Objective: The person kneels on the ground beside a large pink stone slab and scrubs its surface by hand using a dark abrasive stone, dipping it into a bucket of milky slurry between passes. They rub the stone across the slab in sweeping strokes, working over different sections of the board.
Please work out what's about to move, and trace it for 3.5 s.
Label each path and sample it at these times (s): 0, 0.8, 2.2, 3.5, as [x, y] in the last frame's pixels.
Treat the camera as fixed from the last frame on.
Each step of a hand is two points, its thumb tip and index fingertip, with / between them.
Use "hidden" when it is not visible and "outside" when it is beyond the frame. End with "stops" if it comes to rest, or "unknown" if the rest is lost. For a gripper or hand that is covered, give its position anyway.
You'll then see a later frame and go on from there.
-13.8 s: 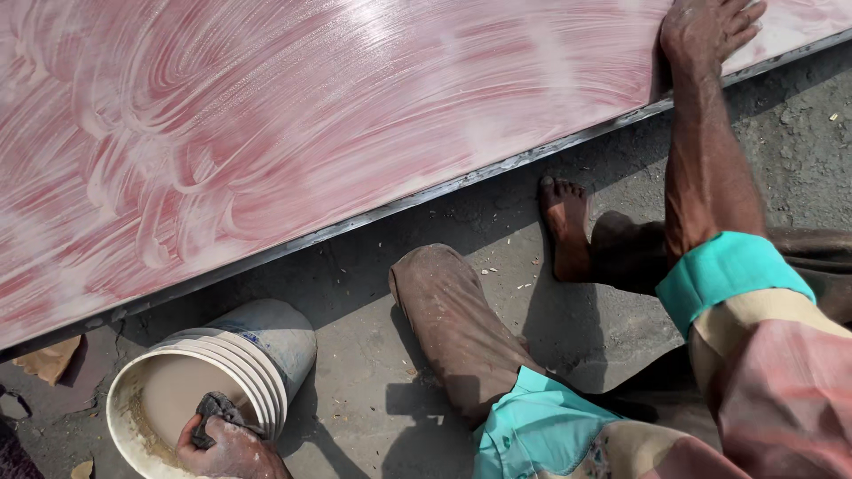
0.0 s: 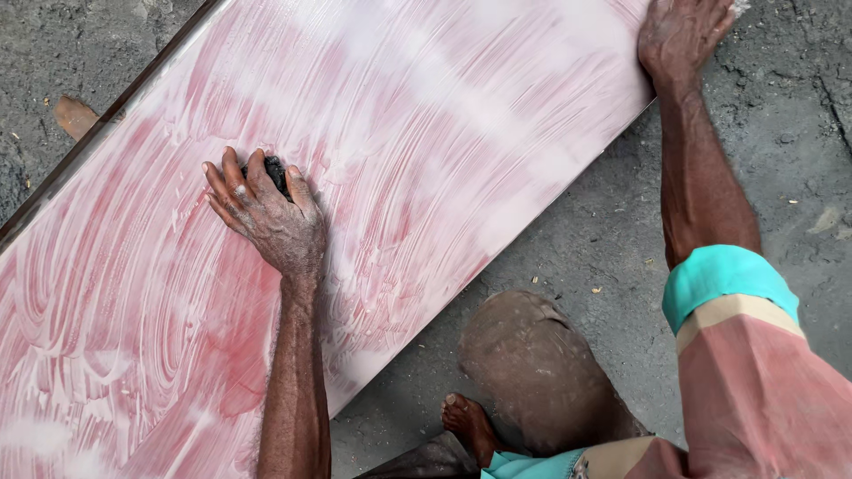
dark scrubbing pad: [273, 177] [287, 131] outside outside
left hand: [291, 170]/[260, 153] [301, 140]/[277, 116] outside outside

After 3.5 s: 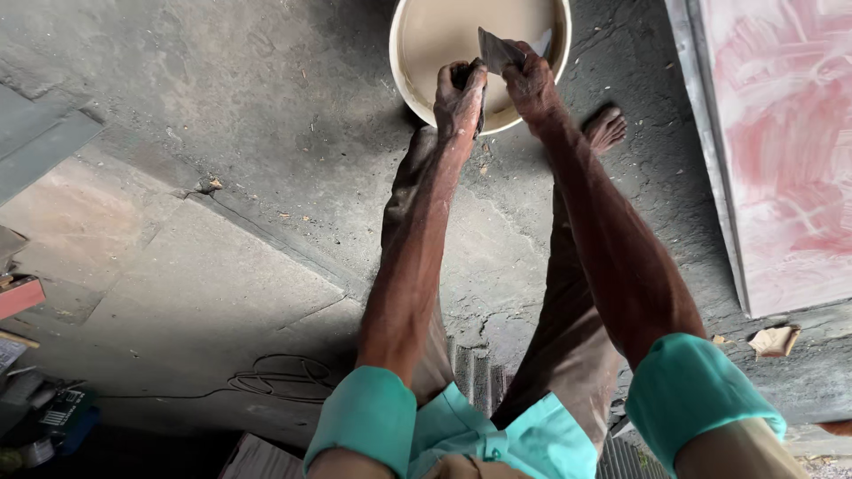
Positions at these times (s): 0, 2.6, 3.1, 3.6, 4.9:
dark scrubbing pad: [466, 80] hidden hidden hidden [554, 104]
thin dark abrasive sheet: [498, 52] [518, 141] [509, 137] [501, 140] [483, 159]
right hand: [508, 65]/[500, 50] [529, 166]/[520, 145] [520, 161]/[512, 140] [512, 166]/[507, 143] [485, 173]/[482, 170]

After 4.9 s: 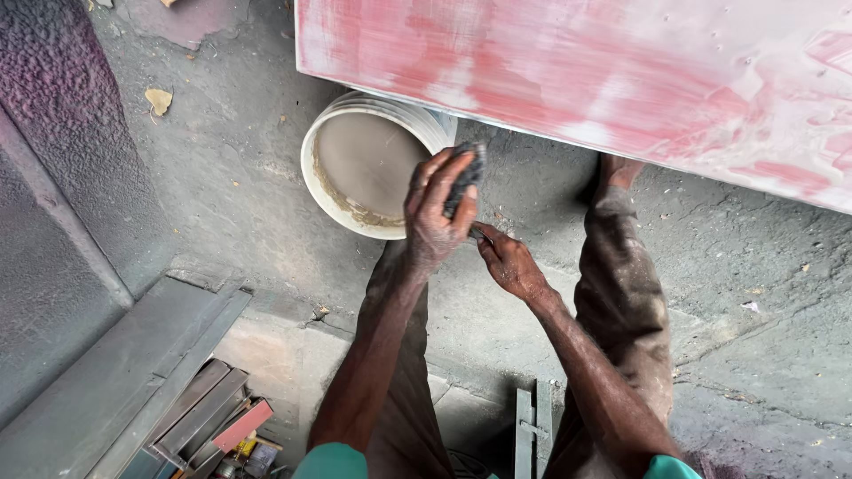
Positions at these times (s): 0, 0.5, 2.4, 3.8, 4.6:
dark scrubbing pad: [462, 180] [407, 162] hidden hidden [587, 200]
thin dark abrasive sheet: [477, 232] [467, 220] hidden [557, 284] [567, 278]
left hand: [468, 188]/[463, 162] [413, 153]/[395, 128] outside [692, 132]/[731, 96] [584, 206]/[590, 182]
right hand: [481, 245]/[483, 241] [482, 240]/[477, 219] [490, 228]/[487, 213] [575, 304]/[566, 287] [584, 291]/[580, 277]

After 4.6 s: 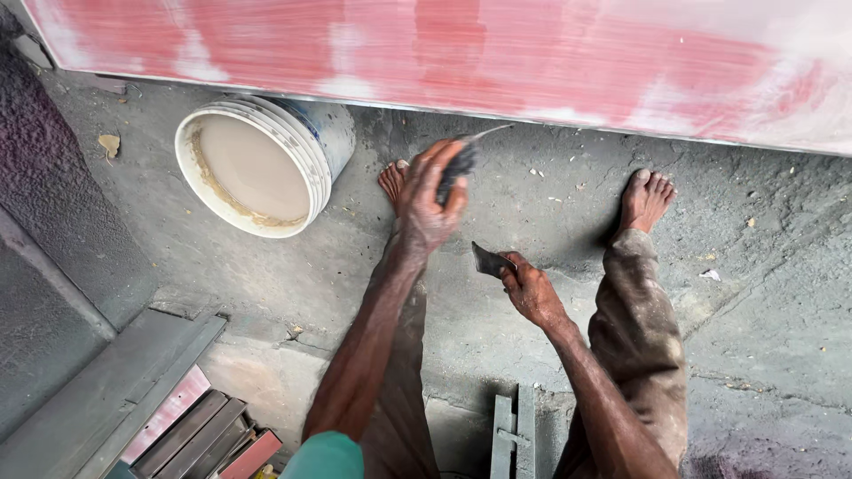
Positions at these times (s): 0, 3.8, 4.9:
dark scrubbing pad: [455, 170] hidden [779, 177]
thin dark abrasive sheet: [489, 261] [546, 250] [500, 255]
right hand: [505, 272]/[503, 259] [559, 261]/[552, 243] [533, 287]/[535, 272]

